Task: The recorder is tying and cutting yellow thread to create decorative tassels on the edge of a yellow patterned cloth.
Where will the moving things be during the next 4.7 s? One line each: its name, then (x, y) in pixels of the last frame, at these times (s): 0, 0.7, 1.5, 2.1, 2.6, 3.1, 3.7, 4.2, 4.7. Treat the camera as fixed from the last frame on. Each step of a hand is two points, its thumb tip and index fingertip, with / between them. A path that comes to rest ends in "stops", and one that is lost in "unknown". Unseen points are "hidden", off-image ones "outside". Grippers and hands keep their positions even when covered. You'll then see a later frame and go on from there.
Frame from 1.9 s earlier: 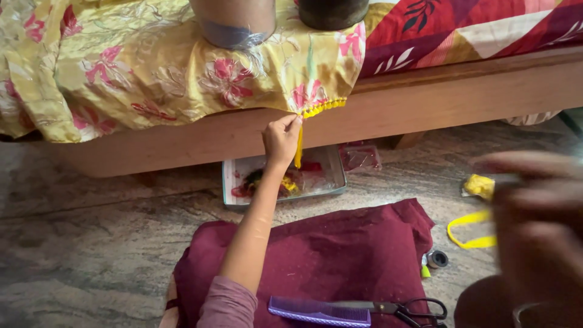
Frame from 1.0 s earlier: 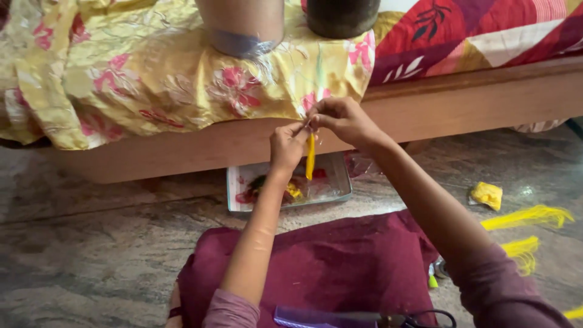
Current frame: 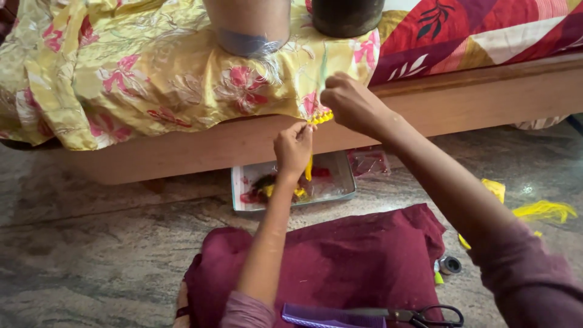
yellow thread bundle with needle: (310, 164) (306, 127) (314, 127) (311, 158) (309, 129) (305, 130) (312, 163) (301, 129) (307, 171)
left hand: (310, 126)/(312, 125) (306, 130)/(307, 130) (309, 131)/(309, 128) (306, 131)/(310, 129) (307, 131)/(304, 128) (306, 129)/(304, 129) (306, 131)/(307, 130) (300, 129)/(301, 131) (301, 130)/(301, 129)
right hand: (330, 104)/(333, 108) (296, 116)/(297, 112) (323, 125)/(332, 109) (310, 133)/(307, 128) (326, 129)/(319, 125) (290, 110)/(297, 114) (312, 134)/(311, 130) (292, 115)/(296, 118) (299, 120)/(295, 116)

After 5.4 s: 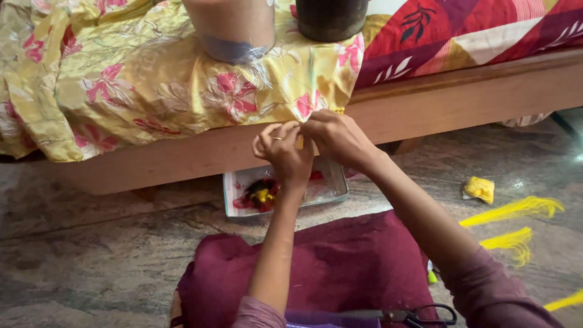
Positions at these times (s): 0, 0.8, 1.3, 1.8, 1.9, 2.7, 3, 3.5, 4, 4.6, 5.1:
yellow thread bundle with needle: (300, 143) (306, 163) (312, 158) (309, 155) (308, 156) (312, 153) (312, 156) (313, 156) (311, 156) (313, 155) (304, 157)
left hand: (310, 130)/(303, 129) (307, 130)/(303, 130) (310, 129)/(305, 128) (302, 125)/(302, 122) (303, 125)/(301, 123) (306, 121)/(302, 122) (306, 122)/(302, 121) (301, 121)/(305, 125) (294, 121)/(293, 122) (307, 124)/(305, 120) (296, 115)/(295, 114)
right hand: (312, 131)/(305, 128) (313, 124)/(313, 126) (314, 123)/(312, 126) (317, 120)/(314, 123) (318, 123)/(316, 125) (310, 122)/(307, 117) (310, 125)/(309, 115) (308, 126)/(309, 122) (314, 126)/(313, 124) (314, 121)/(315, 121) (306, 118)/(307, 111)

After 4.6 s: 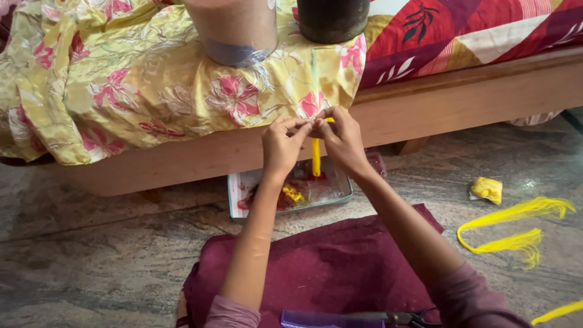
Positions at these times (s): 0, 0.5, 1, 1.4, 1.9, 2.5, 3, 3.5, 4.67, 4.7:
black-handled scissors: (399, 318) (399, 318) (399, 318) (399, 318) (399, 318) (399, 318) (399, 318) (383, 295) (384, 281) (382, 272)
yellow thread bundle with needle: (316, 155) (307, 156) (309, 149) (310, 155) (315, 142) (310, 154) (302, 150) (287, 130) (284, 140) (284, 142)
yellow floral cloth: (182, 84) (183, 85) (181, 84) (183, 84) (188, 82) (190, 88) (183, 85) (208, 89) (214, 92) (214, 92)
left hand: (310, 124)/(308, 120) (299, 115)/(298, 114) (298, 116)/(295, 116) (299, 115)/(298, 117) (296, 110)/(295, 114) (299, 100)/(301, 115) (296, 123)/(295, 108) (283, 113)/(266, 95) (272, 116)/(273, 116) (270, 117)/(272, 116)
right hand: (317, 120)/(318, 121) (309, 118)/(310, 111) (313, 117)/(312, 114) (310, 121)/(309, 120) (320, 107)/(321, 105) (313, 108)/(313, 108) (342, 150)/(342, 147) (403, 312)/(393, 295) (399, 304)/(406, 301) (394, 297)/(403, 295)

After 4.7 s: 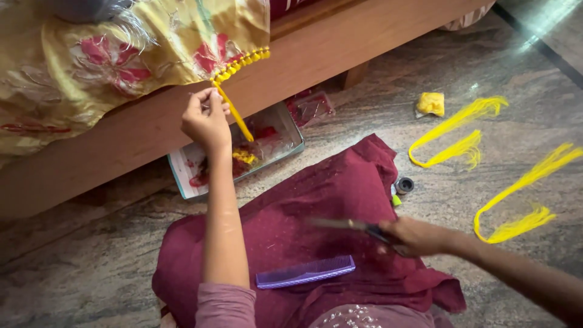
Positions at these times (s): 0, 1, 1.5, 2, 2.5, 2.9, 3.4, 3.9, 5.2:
black-handled scissors: (363, 227) (287, 130) (289, 127) (311, 127) (319, 132) (316, 129) (309, 110) (305, 90) (307, 79)
yellow thread bundle with needle: (236, 115) (238, 128) (235, 121) (237, 111) (239, 123) (241, 114) (246, 131) (244, 133) (251, 141)
yellow floral cloth: (118, 59) (118, 59) (118, 59) (118, 59) (99, 72) (97, 70) (97, 76) (88, 72) (115, 72)
left hand: (213, 89)/(215, 89) (207, 97)/(210, 97) (207, 96)/(210, 97) (211, 96)/(207, 98) (220, 92)/(214, 90) (223, 90)/(221, 93) (223, 91)/(231, 97) (230, 104)/(241, 104) (235, 109)/(244, 105)
right hand: (379, 246)/(387, 243) (307, 149)/(316, 153) (308, 147)/(318, 150) (327, 147)/(339, 152) (336, 150)/(348, 152) (335, 150)/(345, 151) (342, 139)/(363, 127) (344, 115)/(349, 94) (334, 107)/(350, 79)

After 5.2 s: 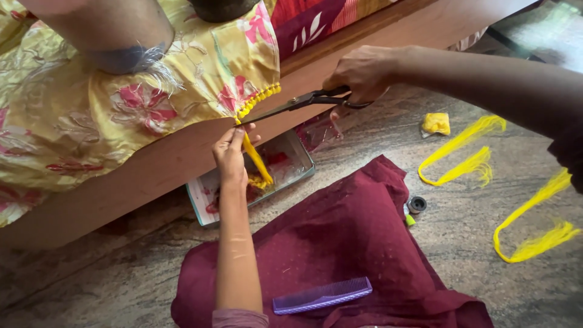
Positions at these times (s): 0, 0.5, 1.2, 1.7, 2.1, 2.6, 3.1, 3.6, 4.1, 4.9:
black-handled scissors: (308, 99) (304, 105) (358, 212) (328, 273) stops
yellow thread bundle with needle: (256, 158) (253, 155) (240, 155) (252, 162) (271, 189) (343, 223) (352, 224) stops
yellow floral cloth: (129, 102) (132, 103) (105, 97) (105, 97) (105, 97) (105, 97) (111, 101) (106, 100) (109, 97) (112, 98)
left hand: (240, 128)/(248, 124) (238, 125)/(246, 121) (228, 139)/(235, 134) (248, 143)/(257, 138) (237, 170)/(244, 170) (236, 175)/(232, 179) (239, 116)/(233, 113) (242, 110)/(250, 111) (255, 112)/(258, 112) (259, 109)/(263, 107)
right hand: (334, 121)/(348, 94) (333, 129)/(343, 105) (378, 242)/(375, 227) (309, 200)/(307, 174) (330, 215)/(335, 218) (384, 243)/(387, 241) (353, 198)/(352, 189) (278, 109)/(269, 111) (272, 98)/(267, 96) (306, 89)/(301, 87)

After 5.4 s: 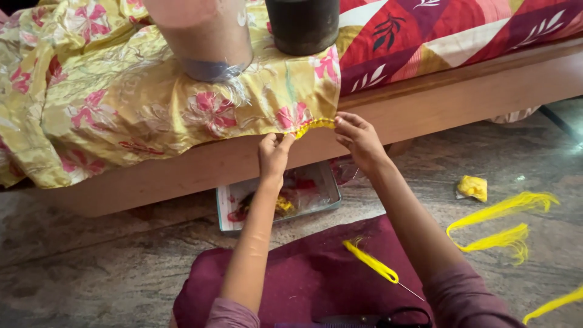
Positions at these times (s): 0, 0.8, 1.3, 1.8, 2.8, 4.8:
yellow floral cloth: (169, 100) (168, 106) (168, 104) (169, 103) (149, 91) (149, 91)
left hand: (292, 134)/(293, 135) (309, 137)/(313, 134) (288, 131)/(309, 124) (323, 138)/(331, 138) (277, 244)/(280, 242) (291, 246)/(293, 245)
right hand: (342, 120)/(339, 115) (352, 123)/(358, 120) (354, 123)/(361, 120) (356, 123)/(362, 119) (413, 281)/(418, 263) unknown

